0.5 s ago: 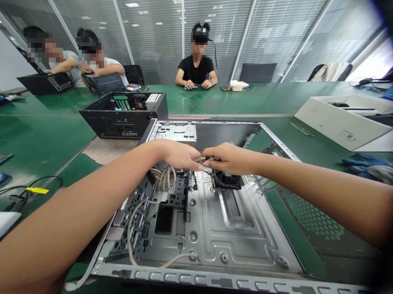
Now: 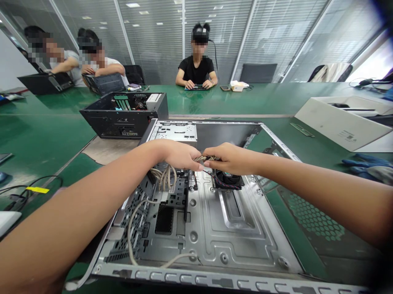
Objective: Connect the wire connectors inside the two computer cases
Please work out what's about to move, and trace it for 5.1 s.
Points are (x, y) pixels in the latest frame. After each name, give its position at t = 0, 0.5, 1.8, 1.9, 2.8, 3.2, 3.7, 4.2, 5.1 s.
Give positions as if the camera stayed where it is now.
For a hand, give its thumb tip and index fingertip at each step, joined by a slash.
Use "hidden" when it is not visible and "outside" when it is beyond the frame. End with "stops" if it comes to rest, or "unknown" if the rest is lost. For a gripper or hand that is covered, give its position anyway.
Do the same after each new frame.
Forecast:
black and yellow wires with connectors: (204, 159) (203, 159) (205, 160) (206, 160) (206, 159) (206, 157) (209, 158) (211, 157) (212, 154)
left hand: (205, 171)/(196, 170) (205, 171)/(195, 170) (204, 169)/(193, 173) (204, 170)/(193, 173) (204, 168)/(195, 171) (204, 168)/(196, 170) (207, 168)/(200, 170) (209, 165)/(202, 168) (214, 163)/(206, 166)
right hand: (205, 164)/(207, 165) (205, 163)/(208, 165) (206, 163)/(215, 167) (206, 163)/(217, 168) (205, 164)/(209, 164) (206, 161)/(211, 160) (208, 165)/(212, 162) (208, 163)/(211, 158) (212, 157)/(216, 155)

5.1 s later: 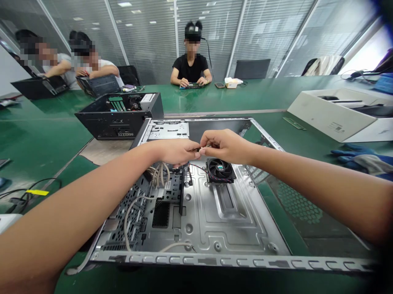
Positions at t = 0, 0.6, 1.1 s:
left hand: (203, 158)/(196, 161) (199, 152)/(192, 160) (203, 148)/(193, 156)

